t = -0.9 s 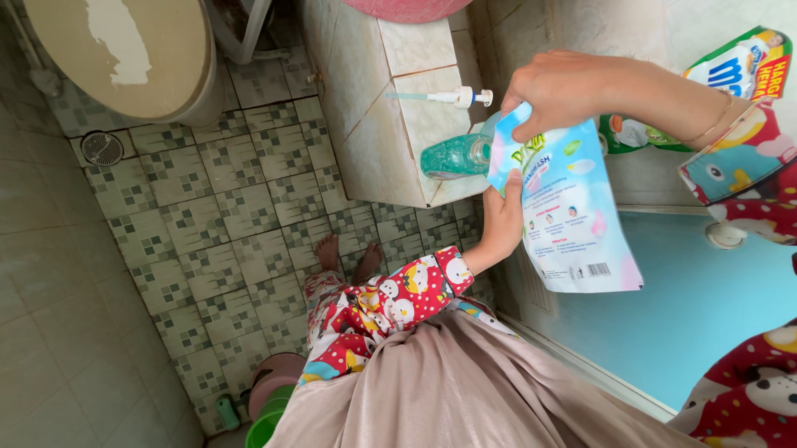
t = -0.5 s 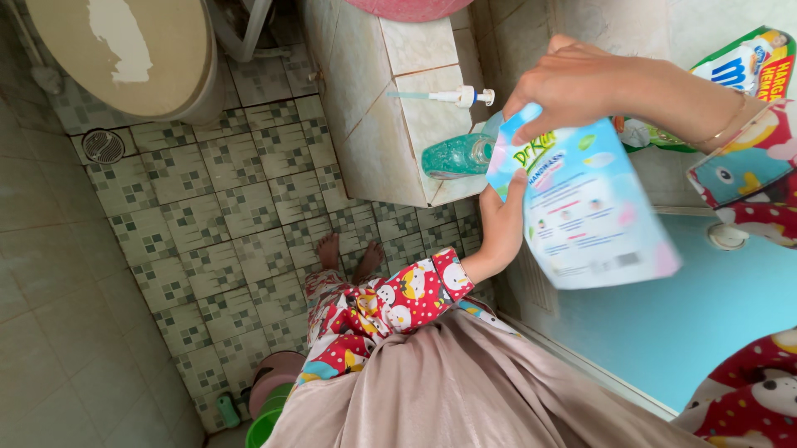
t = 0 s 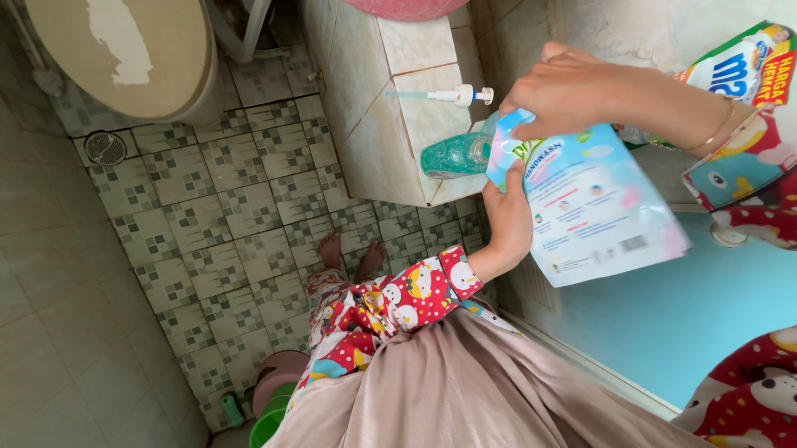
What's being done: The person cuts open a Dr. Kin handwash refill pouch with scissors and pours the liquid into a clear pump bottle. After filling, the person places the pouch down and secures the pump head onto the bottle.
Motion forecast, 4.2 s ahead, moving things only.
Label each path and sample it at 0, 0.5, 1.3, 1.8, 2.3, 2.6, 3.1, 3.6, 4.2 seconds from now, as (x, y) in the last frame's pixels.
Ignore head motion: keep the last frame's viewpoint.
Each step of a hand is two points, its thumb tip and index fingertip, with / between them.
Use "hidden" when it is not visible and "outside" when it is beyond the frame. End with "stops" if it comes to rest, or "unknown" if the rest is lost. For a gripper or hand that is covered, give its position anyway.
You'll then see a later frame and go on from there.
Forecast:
light blue Dr. Kin handwash refill pouch: (583, 199) (583, 197) (581, 194) (581, 168) (403, 28) (402, 43) (422, 59) (433, 78) (444, 74)
white pump head with tube: (460, 95) (460, 95) (460, 95) (460, 95) (460, 95) (461, 96) (649, 95) (623, 121) (539, 149)
left hand: (517, 163)/(527, 156) (515, 159)/(526, 150) (513, 158)/(528, 152) (544, 196)/(542, 168) (339, 43)/outside (357, 46)/(361, 6) (391, 44)/(398, 8) (414, 53)/(424, 15) (456, 147)/(506, 116)
right hand: (524, 140)/(513, 118) (513, 151)/(507, 128) (508, 151)/(516, 134) (576, 134)/(583, 100) (483, 87)/(484, 62) (459, 118)/(464, 92) (641, 100)/(657, 75) (549, 140)/(560, 147) (511, 171)/(514, 157)

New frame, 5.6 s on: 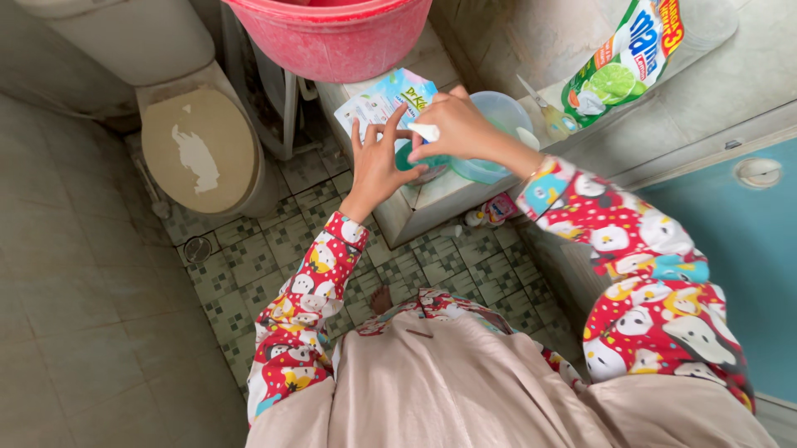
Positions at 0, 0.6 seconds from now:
right hand: (422, 162)/(423, 149) (425, 157)/(423, 131)

